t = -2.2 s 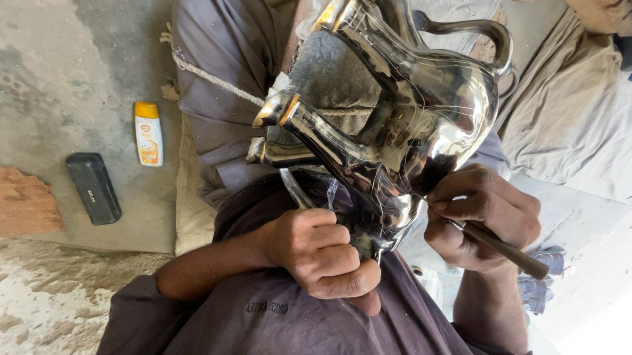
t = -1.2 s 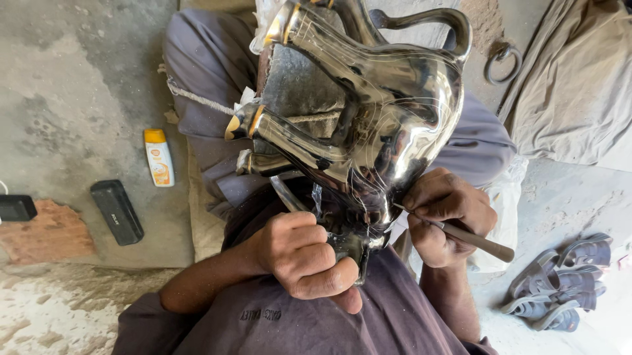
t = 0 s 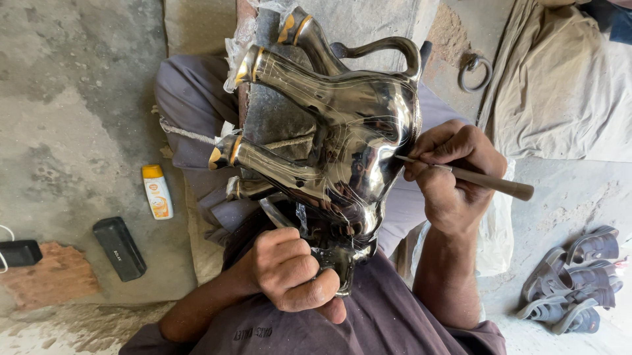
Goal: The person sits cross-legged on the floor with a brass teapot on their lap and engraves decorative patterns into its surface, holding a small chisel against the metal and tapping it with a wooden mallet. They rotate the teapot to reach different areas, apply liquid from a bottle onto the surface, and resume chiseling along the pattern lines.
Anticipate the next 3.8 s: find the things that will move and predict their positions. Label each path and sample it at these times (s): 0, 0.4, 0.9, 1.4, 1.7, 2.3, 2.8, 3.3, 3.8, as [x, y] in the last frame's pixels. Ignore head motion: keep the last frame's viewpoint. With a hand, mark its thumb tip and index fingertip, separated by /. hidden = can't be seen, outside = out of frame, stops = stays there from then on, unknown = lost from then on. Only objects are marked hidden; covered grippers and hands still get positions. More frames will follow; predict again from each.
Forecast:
wooden-handled engraving chisel: [464, 176] [458, 185] [447, 203] [440, 207] [439, 209] [428, 222] [421, 231] [424, 231] [469, 211]
left hand: [346, 320]/[327, 276] [345, 319]/[326, 274] [344, 318]/[325, 273] [343, 318]/[327, 272] [342, 318]/[328, 273] [340, 320]/[331, 271] [341, 320]/[330, 273] [341, 320]/[329, 272] [336, 309]/[321, 264]
right hand: [432, 158]/[435, 163] [428, 169]/[436, 172] [419, 184]/[427, 187] [411, 189]/[420, 193] [408, 189]/[418, 195] [401, 204]/[411, 207] [400, 208]/[405, 213] [400, 213]/[403, 217] [439, 174]/[429, 188]

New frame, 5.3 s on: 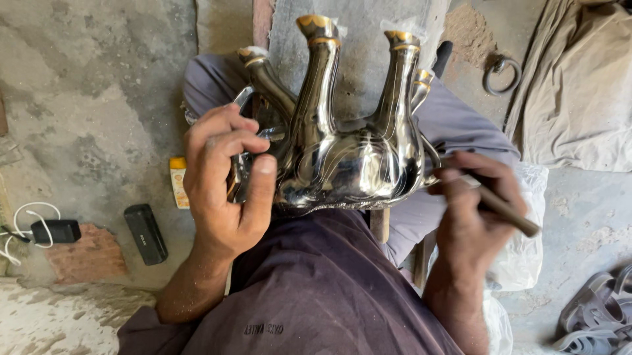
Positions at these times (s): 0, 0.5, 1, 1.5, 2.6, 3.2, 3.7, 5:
shiny metal elephant figurine: [331, 163] [335, 153] [335, 150] [334, 151] [332, 152] [334, 153] [330, 152] [327, 159]
wooden-handled engraving chisel: [486, 198] [449, 183] [447, 186] [446, 191] [454, 176] [444, 189] [441, 192] [452, 186]
left hand: [266, 156]/[258, 145] [245, 157]/[251, 152] [240, 157]/[248, 159] [241, 160]/[246, 159] [241, 156]/[249, 158] [239, 158]/[247, 160] [241, 156]/[247, 158] [266, 172]/[251, 161]
right hand: [452, 171]/[456, 162] [411, 160]/[420, 172] [410, 167]/[427, 175] [400, 187]/[420, 184] [412, 183]/[415, 174] [406, 166]/[422, 178] [396, 181]/[417, 182] [417, 178]/[427, 175]

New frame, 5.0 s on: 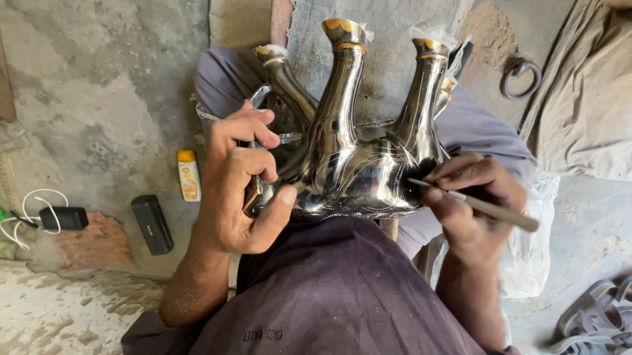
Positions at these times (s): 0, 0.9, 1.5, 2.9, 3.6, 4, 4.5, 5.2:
shiny metal elephant figurine: [348, 173] [347, 174] [348, 170] [331, 166] [333, 167] [335, 166] [341, 167] [344, 169]
wooden-handled engraving chisel: [472, 202] [419, 250] [407, 258] [423, 208] [424, 214] [431, 226] [453, 228] [422, 250]
left hand: [284, 183]/[270, 172] [267, 172]/[260, 173] [266, 172]/[261, 173] [272, 175]/[266, 171] [271, 174]/[265, 172] [273, 174]/[265, 171] [272, 171]/[265, 171] [265, 176]/[261, 173]
right hand: [436, 192]/[446, 189] [405, 206]/[412, 222] [383, 218]/[396, 233] [380, 185]/[400, 196] [378, 197]/[394, 198] [382, 212]/[400, 218] [417, 206]/[426, 206] [407, 211]/[416, 224]

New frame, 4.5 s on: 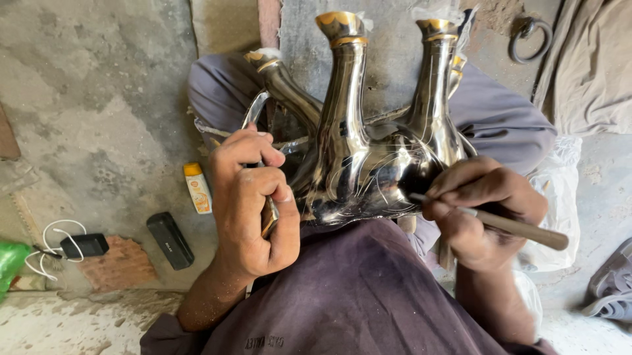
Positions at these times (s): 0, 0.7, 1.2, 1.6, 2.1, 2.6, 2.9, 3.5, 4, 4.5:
wooden-handled engraving chisel: [488, 219] [454, 243] [451, 233] [451, 239] [444, 246] [441, 248] [463, 207] [463, 196] [469, 201] [498, 198]
left hand: [287, 183]/[281, 185] [281, 189]/[276, 187] [277, 191]/[277, 187] [277, 189]/[277, 188] [278, 186]/[277, 187] [284, 185]/[280, 186] stops
right hand: [446, 200]/[454, 197] [433, 204]/[444, 216] [427, 195]/[441, 204] [425, 201]/[438, 210] [410, 209]/[429, 219] [405, 214]/[421, 224] [416, 193]/[427, 184] [408, 180]/[428, 180] [414, 190]/[438, 193] [452, 172]/[467, 176]

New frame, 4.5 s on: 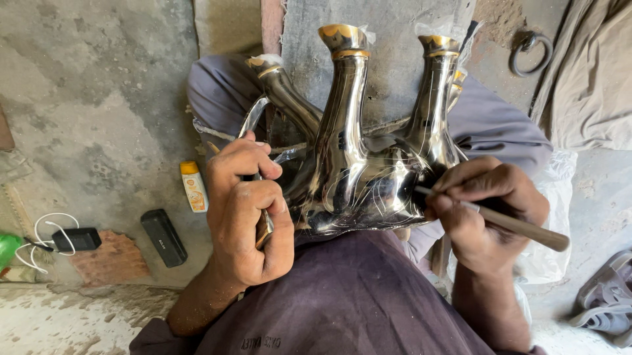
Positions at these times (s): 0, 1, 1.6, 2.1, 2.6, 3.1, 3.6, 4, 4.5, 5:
shiny metal elephant figurine: [355, 181] [356, 180] [362, 195] [369, 205] [380, 195] [378, 194] [372, 191] [373, 191] [372, 194] [368, 197]
wooden-handled engraving chisel: [490, 216] [472, 222] [487, 191] [461, 222] [451, 212] [446, 211] [446, 219] [448, 222] [447, 222] [440, 222]
left hand: [281, 196]/[277, 195] [274, 199]/[272, 201] [266, 193]/[271, 191] [322, 280]/[311, 279] [368, 307]/[342, 285] [355, 306]/[332, 289] [343, 309]/[323, 293] [344, 309]/[325, 291] [339, 305]/[323, 288] [308, 298]/[303, 282]
right hand: [446, 188]/[460, 192] [420, 203]/[446, 207] [448, 176]/[459, 176] [432, 205]/[436, 204] [427, 192]/[440, 192] [423, 190]/[432, 193] [412, 199]/[425, 204] [413, 206]/[429, 209] [412, 208]/[428, 215] [412, 202]/[423, 204]

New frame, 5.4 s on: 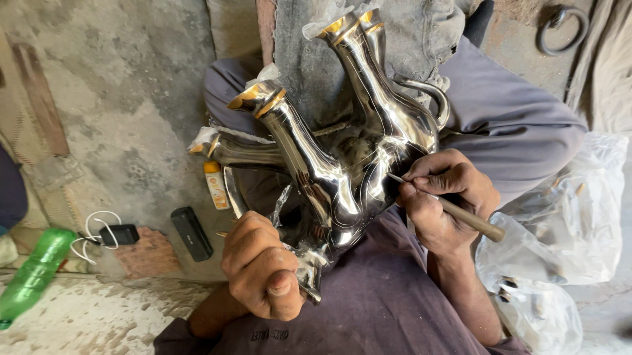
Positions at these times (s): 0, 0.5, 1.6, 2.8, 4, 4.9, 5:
shiny metal elephant figurine: [351, 173] [353, 176] [346, 177] [340, 176] [354, 175] [368, 160] [355, 159]
wooden-handled engraving chisel: [444, 205] [453, 209] [466, 171] [466, 172] hidden [399, 256] [397, 253]
whitish rope: [247, 135] [247, 135] [247, 135] [247, 135] [247, 135] [235, 108] [243, 62]
left hand: [287, 274]/[294, 263] [298, 282]/[303, 266] [286, 263]/[289, 261] [264, 257]/[276, 256] [268, 244]/[287, 232] [229, 115]/[231, 105] [211, 57]/[216, 65]
right hand: [411, 182]/[424, 185] [409, 195]/[432, 193] [414, 169]/[431, 166] [416, 188]/[436, 187] [323, 269]/[371, 208] [346, 265]/[404, 215] [343, 266]/[400, 218]

